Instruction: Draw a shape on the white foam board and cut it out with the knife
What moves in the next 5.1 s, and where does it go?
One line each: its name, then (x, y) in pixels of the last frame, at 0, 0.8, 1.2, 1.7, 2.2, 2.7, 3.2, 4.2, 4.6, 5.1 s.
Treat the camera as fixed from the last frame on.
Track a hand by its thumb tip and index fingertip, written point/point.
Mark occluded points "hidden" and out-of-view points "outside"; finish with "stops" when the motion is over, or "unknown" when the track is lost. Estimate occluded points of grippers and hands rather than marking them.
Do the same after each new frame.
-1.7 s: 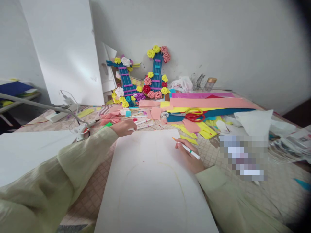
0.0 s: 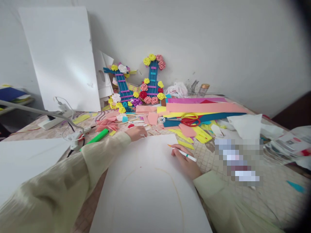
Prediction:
white marker with orange tip: (184, 153) (185, 152) (184, 152) (184, 152) (184, 152) (183, 153) (183, 153) (265, 169) (253, 166) (229, 147)
small crumpled white tissue: (143, 136) (154, 135) (153, 135) (148, 135) (154, 134) stops
left hand: (146, 138)/(146, 137) (157, 136)/(157, 135) (157, 136)/(156, 135) (152, 136)/(150, 136) (158, 136)/(157, 135) (158, 136)/(157, 136) (153, 133)/(155, 136) stops
right hand: (175, 149)/(171, 148) (177, 148)/(173, 148) (177, 148)/(172, 148) (176, 148)/(172, 148) (176, 149)/(172, 148) (176, 149)/(171, 148) (176, 149)/(172, 148) (254, 160)/(245, 155) (244, 157)/(234, 154) (222, 144)/(220, 143)

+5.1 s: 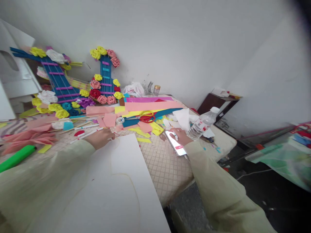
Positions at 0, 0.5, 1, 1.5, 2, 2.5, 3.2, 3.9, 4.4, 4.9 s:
white marker with orange tip: (173, 135) (195, 149) (195, 150) (137, 133) (136, 137) (136, 137) (132, 139) (139, 141) (142, 133) (130, 141)
small crumpled white tissue: (110, 138) (110, 139) (110, 138) (111, 140) (111, 138) (114, 139) (113, 130) (127, 137) (135, 132) (123, 142)
left hand: (110, 137)/(113, 141) (111, 138)/(113, 141) (110, 138)/(113, 141) (112, 139)/(114, 140) (116, 139)/(115, 139) (119, 140)/(118, 139) (113, 129)/(111, 127) (123, 151)/(125, 142) (84, 158)/(89, 152) (61, 157)/(65, 150)
right hand: (169, 134)/(169, 133) (188, 146)/(184, 148) (186, 143)/(180, 146) (133, 126)/(129, 130) (131, 130)/(129, 134) (131, 130)/(128, 134) (123, 137)/(123, 132) (128, 138)/(127, 134) (132, 135)/(133, 130) (126, 141)/(124, 142)

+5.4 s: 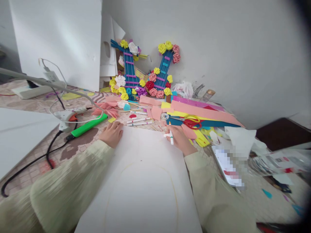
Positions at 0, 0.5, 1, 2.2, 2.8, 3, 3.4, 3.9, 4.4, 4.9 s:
white marker with orange tip: (171, 135) (171, 134) (169, 132) (183, 129) (179, 127) stops
small crumpled white tissue: (167, 136) (166, 134) (165, 132) (174, 119) stops
right hand: (170, 137)/(165, 133) (170, 135)/(165, 130) (168, 132)/(163, 130) (174, 127)/(171, 129) (170, 127)/(170, 129) stops

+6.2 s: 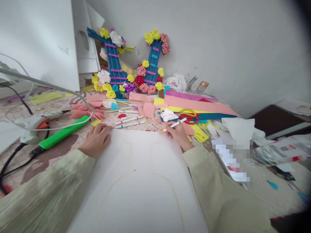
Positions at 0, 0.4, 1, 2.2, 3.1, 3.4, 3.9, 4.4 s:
white marker with orange tip: (173, 126) (187, 123) (175, 120) (168, 134) (165, 133) (168, 133) (171, 129) (178, 126)
small crumpled white tissue: (169, 115) (169, 115) (169, 118) (163, 129) (160, 124) (162, 125) (166, 124) (166, 119)
right hand: (165, 127)/(167, 129) (181, 116)/(179, 114) (174, 123)/(171, 120) (166, 133)/(162, 134) (167, 133)/(161, 132) (168, 134)/(165, 133) (171, 129)/(168, 126) (172, 122)/(174, 122)

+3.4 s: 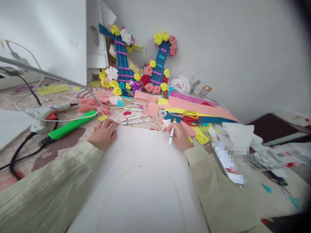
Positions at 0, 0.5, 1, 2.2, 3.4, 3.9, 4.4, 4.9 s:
white marker with orange tip: (172, 133) (174, 129) (182, 126) (146, 133) (152, 132) (165, 132) (162, 130) (145, 131)
small crumpled white tissue: (167, 124) (170, 124) (172, 119) (142, 126) (146, 126) (158, 128) (155, 127) (140, 129)
right hand: (172, 133)/(169, 132) (174, 129)/(171, 126) (176, 123)/(178, 123) (147, 131)/(142, 133) (150, 132)/(148, 134) (160, 132)/(160, 135) (158, 130)/(159, 133) (142, 130)/(141, 132)

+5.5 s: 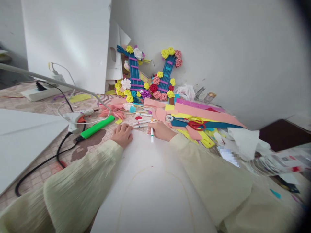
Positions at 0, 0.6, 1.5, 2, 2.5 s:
white marker with orange tip: (152, 133) (148, 133) (150, 134) (156, 133) (160, 131)
small crumpled white tissue: hidden hidden (145, 127) (150, 129) (155, 127)
right hand: (151, 132)/(148, 134) (148, 132)/(146, 133) (147, 133)/(147, 135) (148, 133)/(151, 134) (152, 130)/(156, 131)

